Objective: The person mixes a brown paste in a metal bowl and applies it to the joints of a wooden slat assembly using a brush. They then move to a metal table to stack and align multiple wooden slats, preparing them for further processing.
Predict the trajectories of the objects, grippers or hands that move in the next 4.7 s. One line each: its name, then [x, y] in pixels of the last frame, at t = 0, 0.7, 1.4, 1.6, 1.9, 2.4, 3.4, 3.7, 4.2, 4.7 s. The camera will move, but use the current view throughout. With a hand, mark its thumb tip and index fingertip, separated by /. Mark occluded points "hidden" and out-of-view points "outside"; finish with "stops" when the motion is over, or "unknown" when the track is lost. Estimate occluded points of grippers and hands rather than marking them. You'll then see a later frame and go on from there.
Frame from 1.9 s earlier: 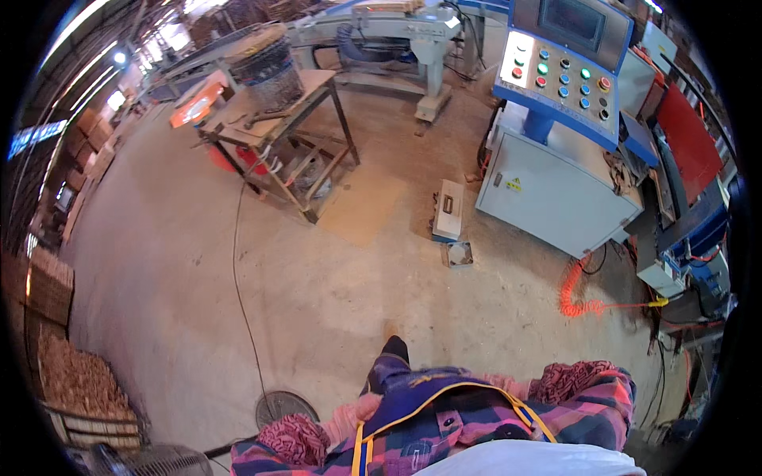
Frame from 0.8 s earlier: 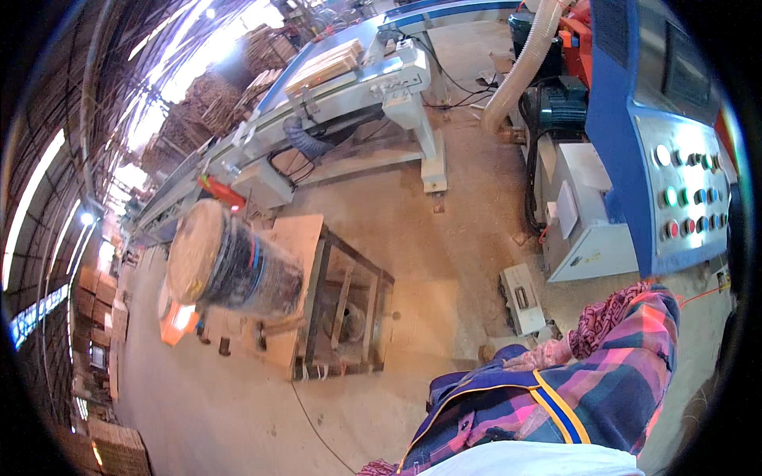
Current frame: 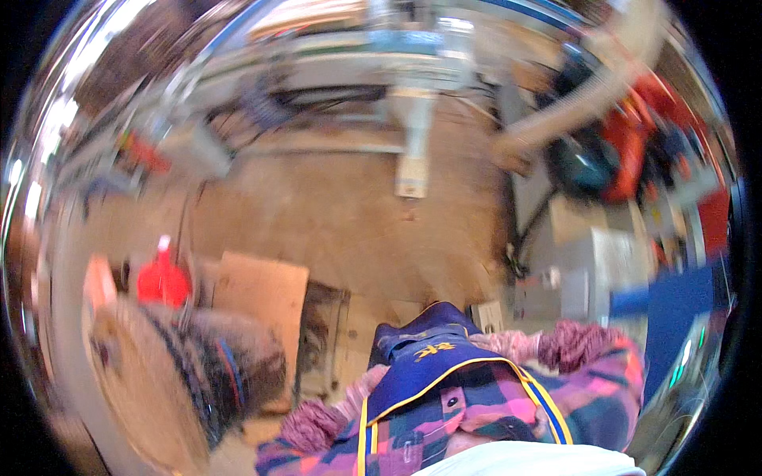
red plastic scoop: [163, 281] [163, 281] [163, 281] [146, 259] [144, 254] [121, 291] [143, 326] stops
metal bowl of brown paste: hidden [184, 266] [184, 266] [184, 266] [184, 266] [184, 266] [173, 266] [171, 263] stops
long flat metal strip: hidden [182, 212] [182, 212] [182, 212] [182, 212] [182, 212] [160, 219] [159, 215] [155, 225] [170, 225]
left hand: [391, 381]/[402, 369] [341, 191]/[336, 174] [138, 207]/[147, 200] [123, 209]/[131, 200] [118, 188]/[122, 188] [101, 214]/[102, 215] [147, 223]/[155, 230] [146, 222]/[154, 224] [139, 197]/[146, 198] [134, 190]/[138, 191]
right hand: [488, 361]/[465, 346] [403, 126]/[388, 131] [175, 141]/[168, 143] [160, 161]/[154, 168] [142, 154]/[139, 163] [139, 161]/[137, 171] [126, 197]/[131, 199] [130, 195]/[135, 197] [132, 186]/[132, 191] [104, 217]/[100, 223]

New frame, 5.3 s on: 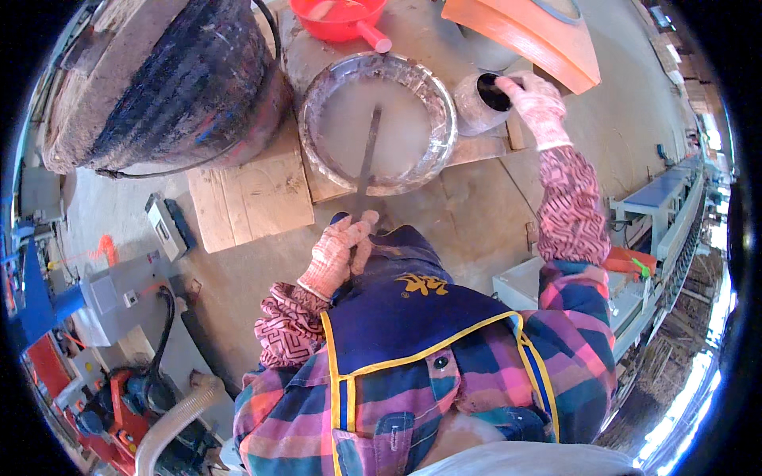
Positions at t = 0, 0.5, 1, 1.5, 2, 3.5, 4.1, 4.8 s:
long flat metal strip: [366, 173] [374, 173] [363, 178] [357, 184] [359, 180] [350, 179] [350, 178] [261, 219]
brush with dark handle: [505, 83] [452, 115] [366, 160] [350, 180] [357, 157] [341, 178] [362, 140] [384, 126]
left hand: [366, 223]/[378, 224] [394, 222]/[402, 219] [352, 236]/[365, 239] [341, 235]/[350, 241] [344, 246]/[353, 230] [317, 229]/[310, 227] [333, 240]/[316, 232] [251, 296]/[241, 287]
right hand: [505, 82]/[515, 79] [484, 126]/[488, 110] [379, 189]/[372, 161] [374, 198]/[361, 181] [376, 179]/[366, 162] [365, 198]/[354, 179] [367, 165]/[367, 139] [384, 146]/[390, 120]

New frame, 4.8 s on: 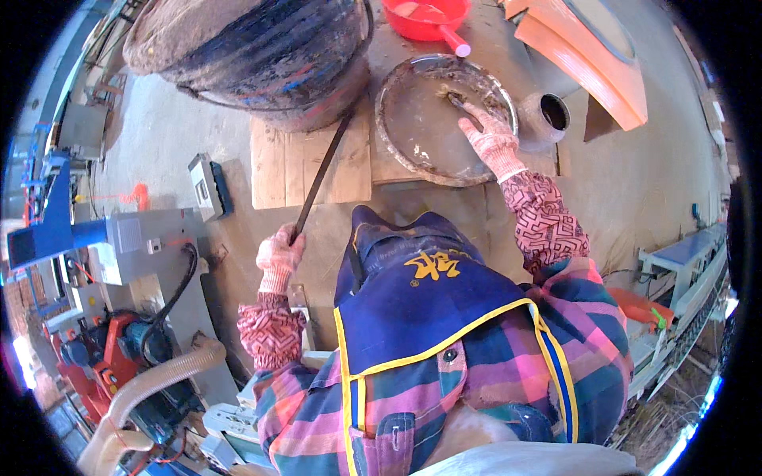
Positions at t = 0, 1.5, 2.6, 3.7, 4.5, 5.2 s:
metal bowl of brown paste: [445, 120] [446, 128] [504, 326] [609, 326] [682, 261] [689, 268]
brush with dark handle: [466, 109] [543, 202] [529, 430] [636, 362] [698, 273] [703, 275]
left hand: [304, 236]/[294, 226] [441, 180]/[444, 186] [504, 386]/[498, 387] [645, 314]/[638, 319] [698, 250]/[697, 253] [701, 259]/[700, 260]
right hand: [464, 125]/[470, 106] [544, 216]/[540, 206] [519, 434]/[521, 430] [634, 363]/[636, 364] [699, 275]/[698, 276] [703, 276]/[703, 276]

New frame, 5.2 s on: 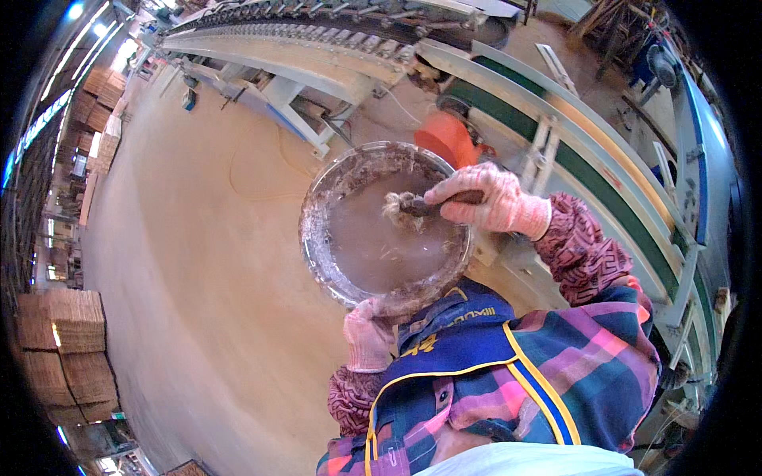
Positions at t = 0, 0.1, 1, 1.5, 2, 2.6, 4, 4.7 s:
metal bowl of brown paste: [387, 228] [343, 173] [236, 38] stops
brush with dark handle: [426, 205] [370, 141] outside outside outside outside stops
left hand: [372, 299]/[385, 299] [328, 237]/[340, 237] [215, 55]/[218, 56] [216, 45]/[218, 46] [222, 39]/[223, 41] [220, 42]/[221, 43] stops
right hand: [449, 212]/[435, 199] [388, 142]/[378, 134] outside outside outside outside stops

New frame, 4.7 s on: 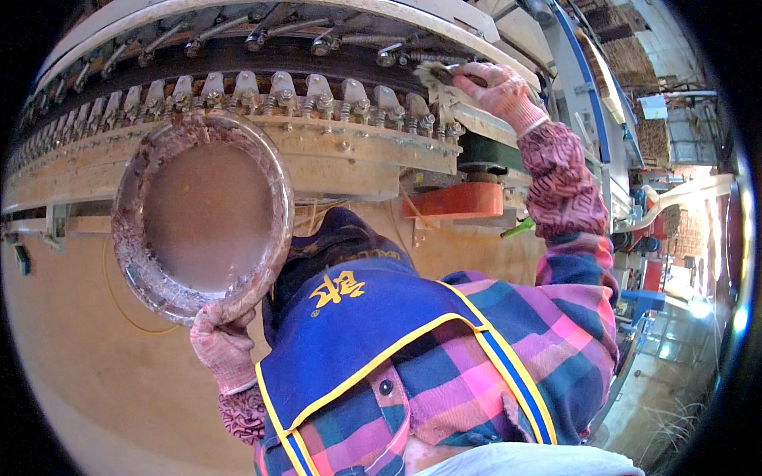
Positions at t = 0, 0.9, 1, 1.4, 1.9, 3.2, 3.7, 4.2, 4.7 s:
metal bowl of brown paste: [202, 219] [188, 210] [178, 211] [184, 214] [184, 207] [166, 240] [131, 267] [90, 318] [59, 359]
brush with dark handle: [445, 75] [433, 81] [421, 79] [430, 91] [397, 64] [161, 226] [129, 261] [86, 330] hidden
left hand: [206, 306]/[217, 304] [189, 290]/[202, 289] [182, 290]/[195, 288] [186, 296]/[202, 294] [185, 288]/[198, 284] [185, 342]/[193, 333] [160, 363]/[173, 347] [127, 396]/[136, 384] [95, 416]/[101, 410]
right hand: [459, 80]/[457, 67] [436, 85]/[441, 77] [424, 75]/[427, 65] [432, 89]/[434, 81] [409, 71]/[411, 62] [170, 204]/[177, 193] [159, 272]/[145, 240] [86, 333]/[89, 305] unknown

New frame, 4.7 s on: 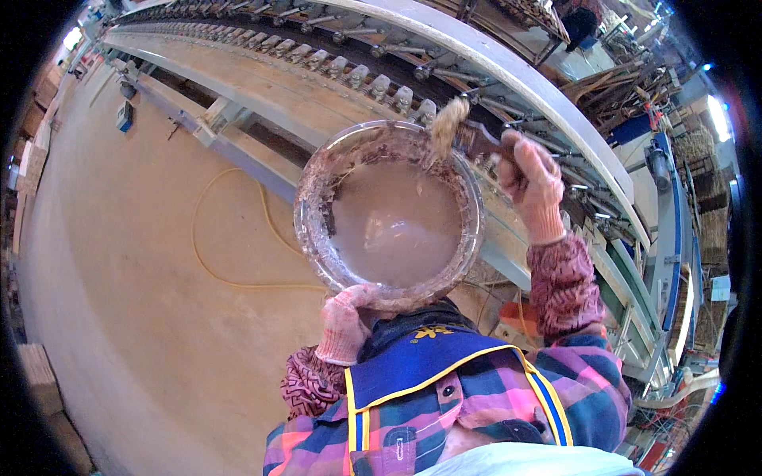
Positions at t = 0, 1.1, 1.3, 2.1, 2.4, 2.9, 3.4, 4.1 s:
metal bowl of brown paste: [389, 215] [208, 106] [163, 109] [162, 77] [178, 62] [160, 50] [131, 57] [133, 46]
brush with dark handle: [479, 139] [312, 26] [265, 22] [277, 13] [292, 5] outside [140, 41] [182, 1]
left hand: [366, 290]/[382, 289] [183, 145]/[192, 145] [143, 145]/[149, 144] [140, 108]/[142, 109] [153, 89]/[158, 89] [136, 77]/[139, 77] [114, 79]/[117, 80] [115, 68]/[118, 67]
right hand: [522, 144]/[506, 140] [309, 30]/[316, 25] [263, 24]/[272, 19] [274, 13]/[283, 10] [289, 7]/[296, 3] outside [141, 40]/[144, 37] [179, 3]/outside

